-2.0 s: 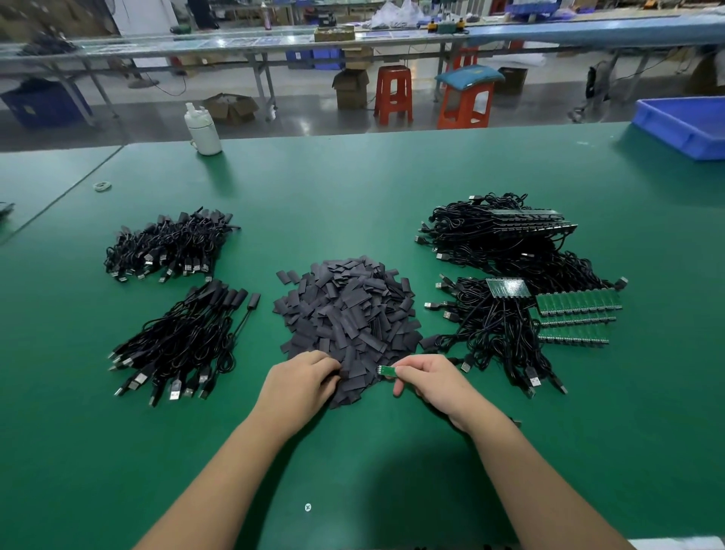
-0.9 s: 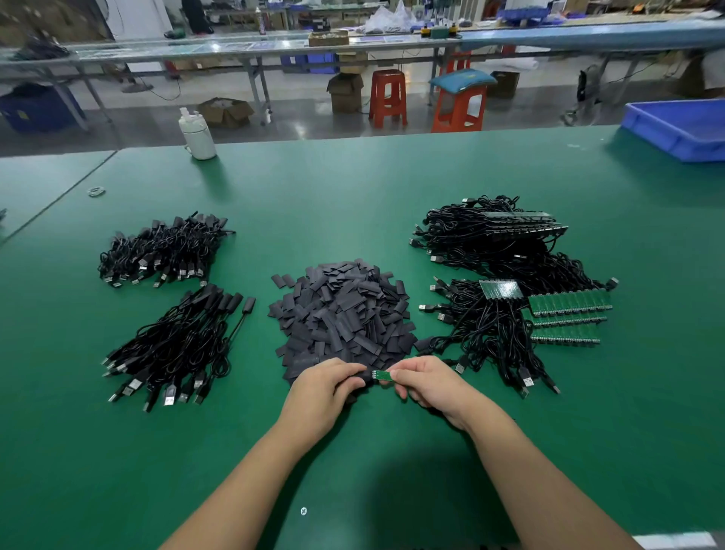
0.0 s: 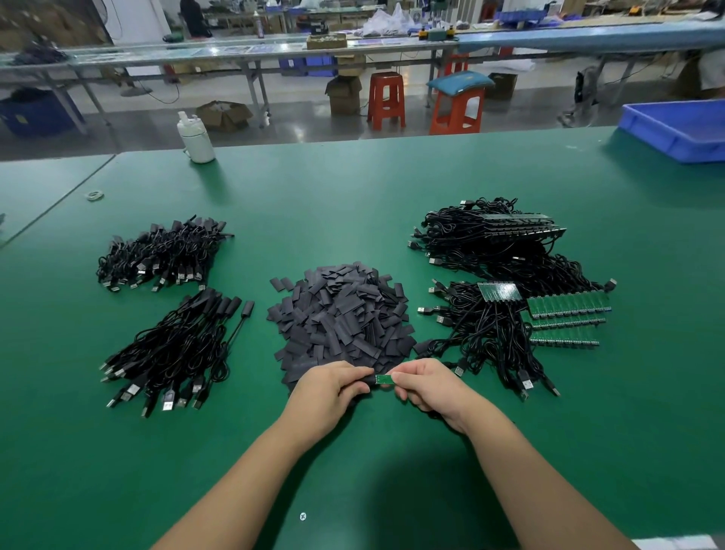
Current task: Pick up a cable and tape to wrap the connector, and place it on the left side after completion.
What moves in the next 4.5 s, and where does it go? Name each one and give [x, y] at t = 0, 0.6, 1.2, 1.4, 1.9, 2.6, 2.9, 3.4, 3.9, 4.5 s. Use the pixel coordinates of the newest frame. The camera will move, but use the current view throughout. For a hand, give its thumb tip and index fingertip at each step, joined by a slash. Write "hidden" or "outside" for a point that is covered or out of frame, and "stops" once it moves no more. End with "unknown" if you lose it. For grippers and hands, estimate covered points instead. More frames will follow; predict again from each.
black USB cable with green circuit board: [385, 380] [387, 379] [384, 381] [385, 384] [391, 386] [392, 381] [392, 381] [392, 378] [394, 370] [394, 394]
flat dark grey sleeve: [368, 380] [374, 379] [378, 379] [379, 384] [386, 384] [387, 380] [387, 380] [387, 376] [391, 368] [393, 295]
left hand: [367, 382]/[373, 366] [373, 380]/[378, 364] [376, 375]/[370, 395] [378, 376]/[381, 385] [388, 386]/[391, 374] [387, 381]/[396, 364] [389, 380]/[392, 368] [387, 379]/[386, 365] [372, 382]/[397, 353] [404, 371]/[409, 371]
right hand: [390, 375]/[383, 386] [390, 376]/[385, 387] [385, 376]/[380, 384] [389, 383]/[388, 398] [393, 381]/[390, 398] [396, 374]/[394, 394] [394, 375]/[391, 395] [395, 374]/[401, 394] [394, 371]/[395, 392] [399, 309]/[386, 313]

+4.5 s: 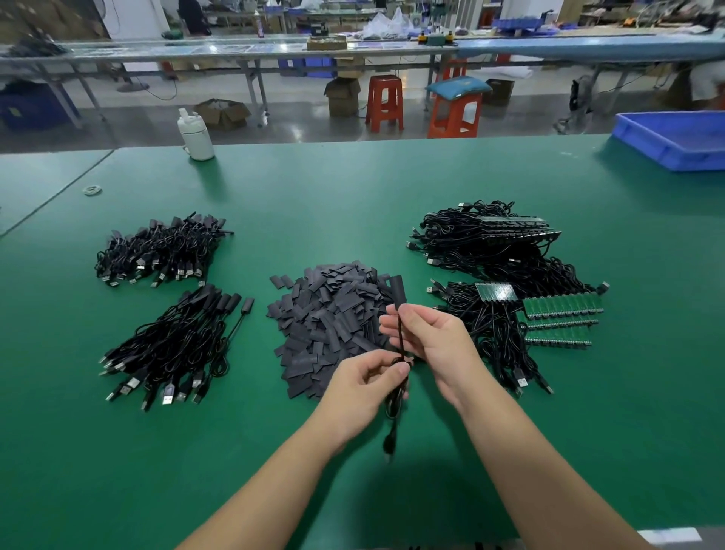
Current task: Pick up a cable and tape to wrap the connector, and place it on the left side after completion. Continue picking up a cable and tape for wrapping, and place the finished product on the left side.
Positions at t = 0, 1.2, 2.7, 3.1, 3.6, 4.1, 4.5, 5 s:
black USB cable with green circuit board: [398, 386] [238, 318] [221, 351] stops
flat dark grey sleeve: [398, 290] [249, 302] stops
green circuit board strip with bunch of black cables: [500, 328] [498, 331] [469, 335] [504, 327] [500, 331] [496, 322] stops
black USB cable with green circuit board: hidden hidden [437, 333] [434, 332] [443, 350] [444, 399] [440, 417] [441, 430]
left hand: [403, 367]/[409, 367] [241, 323]/[227, 334] [437, 285]/[434, 303] [424, 272]/[427, 282] [437, 290]/[438, 295] [393, 325]/[394, 332] [325, 329]/[323, 328] [337, 336]/[348, 322]
right hand: [400, 307]/[387, 310] [504, 289]/[498, 271] [442, 269]/[442, 277] [499, 268]/[495, 278] [492, 291]/[480, 282] [396, 332]/[387, 345] [394, 354]/[383, 357] [401, 361]/[384, 358]

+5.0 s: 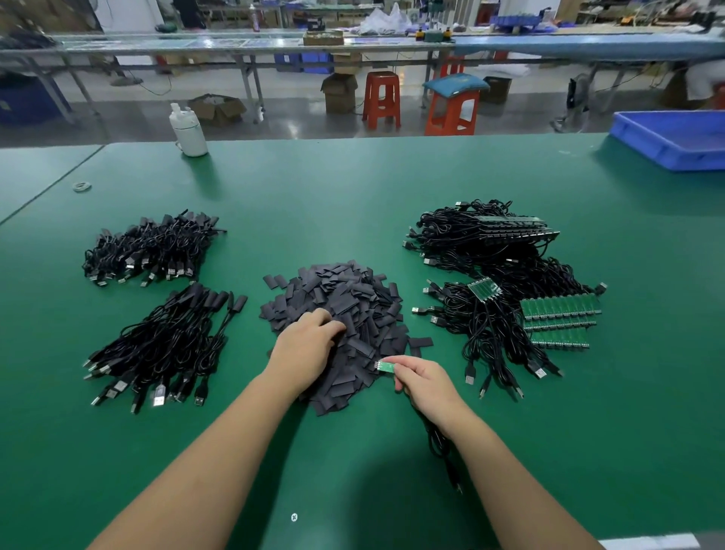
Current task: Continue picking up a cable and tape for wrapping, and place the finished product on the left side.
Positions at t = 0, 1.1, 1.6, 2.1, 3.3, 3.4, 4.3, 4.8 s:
black USB cable with green circuit board: [436, 434] [435, 432] [436, 434] [438, 434] [433, 433] [435, 432] [434, 430] [374, 385]
flat dark grey sleeve: [339, 331] [358, 382] [359, 385] [360, 389] [362, 389] [363, 388] [367, 391] [367, 383]
left hand: [331, 338]/[343, 323] [350, 389]/[355, 376] [353, 393]/[357, 376] [356, 397]/[360, 379] [360, 396]/[362, 378] [362, 397]/[363, 379] [362, 386]/[371, 390] [361, 390]/[367, 374]
right hand: [396, 363]/[379, 360] [385, 377]/[379, 378] [383, 379]/[378, 381] [383, 383]/[378, 386] [383, 376]/[379, 384] [383, 378]/[378, 386] [374, 386]/[373, 401] [370, 374]/[371, 398]

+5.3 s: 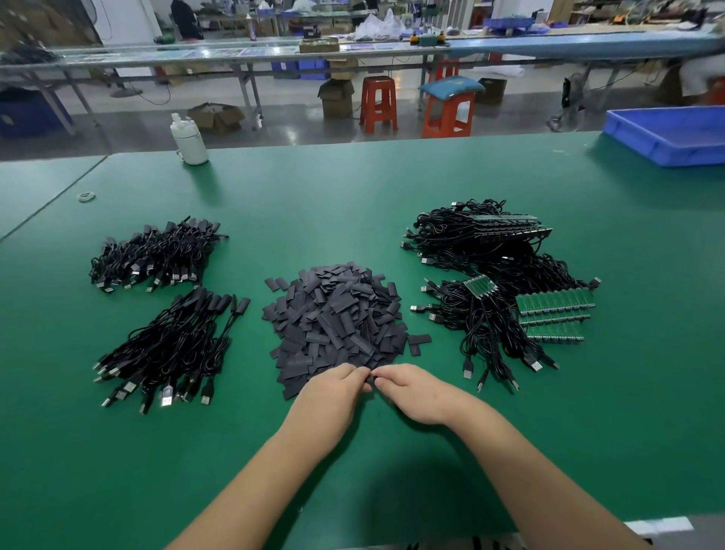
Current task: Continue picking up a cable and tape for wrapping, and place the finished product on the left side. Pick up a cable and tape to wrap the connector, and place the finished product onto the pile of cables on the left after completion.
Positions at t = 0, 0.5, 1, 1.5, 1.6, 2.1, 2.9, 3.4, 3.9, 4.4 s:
green circuit board strip with bunch of black cables: [489, 321] [489, 321] [489, 321] [498, 313] [493, 309] [477, 352] [481, 365] [487, 363] [489, 358] [492, 347]
black USB cable with green circuit board: [374, 379] [372, 371] [373, 380] [232, 319] [227, 324] [217, 353] stops
flat dark grey sleeve: [369, 378] [369, 369] [370, 301] [249, 298] [241, 305] stops
black USB cable with green circuit board: hidden hidden hidden hidden hidden hidden [456, 365] [455, 363] [450, 360] [434, 345]
left hand: [364, 385]/[373, 365] [345, 385]/[366, 331] [368, 358]/[378, 359] [235, 321]/[226, 322] [224, 330]/[210, 321] [292, 320]/[299, 306] [456, 325]/[458, 333] [466, 310]/[466, 320] [454, 303]/[451, 318] [438, 320]/[436, 324]
right hand: [375, 376]/[372, 388] [373, 371]/[374, 388] [370, 321]/[359, 324] [445, 301]/[440, 297] [458, 304]/[467, 292] [457, 316]/[473, 314] [457, 309]/[459, 295] [464, 295]/[459, 301] [473, 286]/[474, 287] [458, 293]/[445, 296]

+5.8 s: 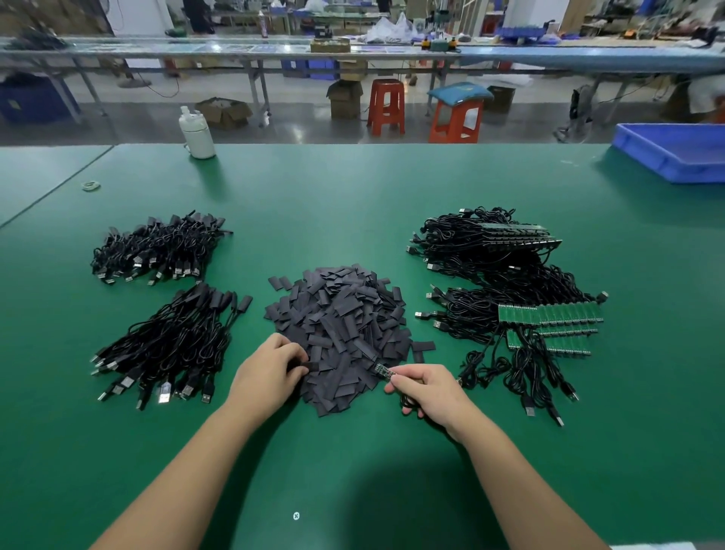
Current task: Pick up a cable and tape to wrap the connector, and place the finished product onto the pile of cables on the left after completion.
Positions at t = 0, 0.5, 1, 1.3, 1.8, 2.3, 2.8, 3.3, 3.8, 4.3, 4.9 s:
flat dark grey sleeve: hidden [320, 343] [367, 369] [371, 372] [373, 372] [373, 379] [371, 375] [377, 382] [385, 382] stops
left hand: [308, 366]/[305, 361] [323, 341]/[328, 345] [367, 372]/[370, 354] [371, 372]/[376, 360] [369, 370]/[375, 357] [370, 378]/[381, 359] [372, 378]/[371, 360] [376, 382]/[377, 372] [385, 381]/[390, 373] stops
right hand: [393, 378]/[386, 370] [393, 375]/[385, 373] [394, 377]/[386, 383] [395, 377]/[388, 387] stops

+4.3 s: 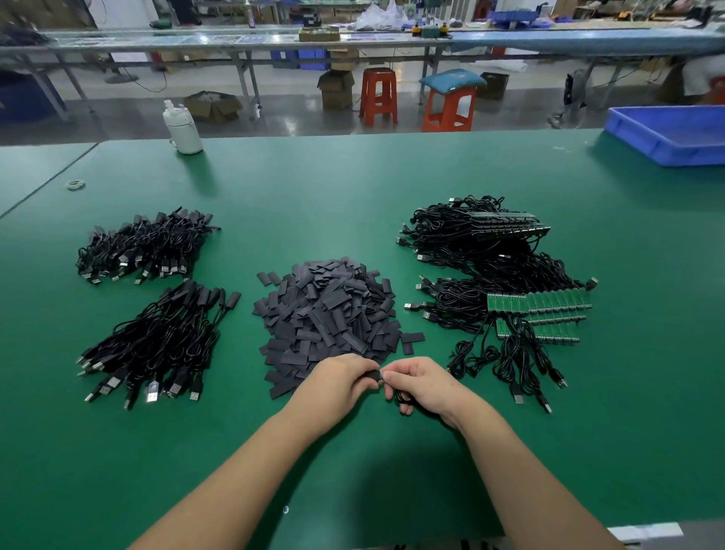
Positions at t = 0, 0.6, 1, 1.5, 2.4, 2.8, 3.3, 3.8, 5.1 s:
black USB cable with green circuit board: [401, 395] [402, 396] [402, 395] [403, 396] [402, 397] [403, 397] [402, 394] [375, 358] [223, 308]
flat dark grey sleeve: [373, 375] [374, 375] [378, 373] [375, 372] [379, 373] [384, 374] [381, 367] [378, 307] [231, 298]
left hand: [376, 376]/[380, 361] [376, 375]/[380, 365] [378, 372]/[384, 362] [379, 371]/[377, 357] [377, 371]/[385, 362] [385, 376]/[384, 366] [372, 373]/[380, 330] [359, 360]/[376, 344] [231, 327]/[223, 315]
right hand: [382, 375]/[378, 386] [380, 374]/[375, 384] [384, 374]/[376, 380] [386, 374]/[377, 378] [385, 375]/[376, 382] [387, 377]/[376, 381] [388, 374]/[377, 375] [378, 327]/[368, 330] [502, 303]/[517, 292]

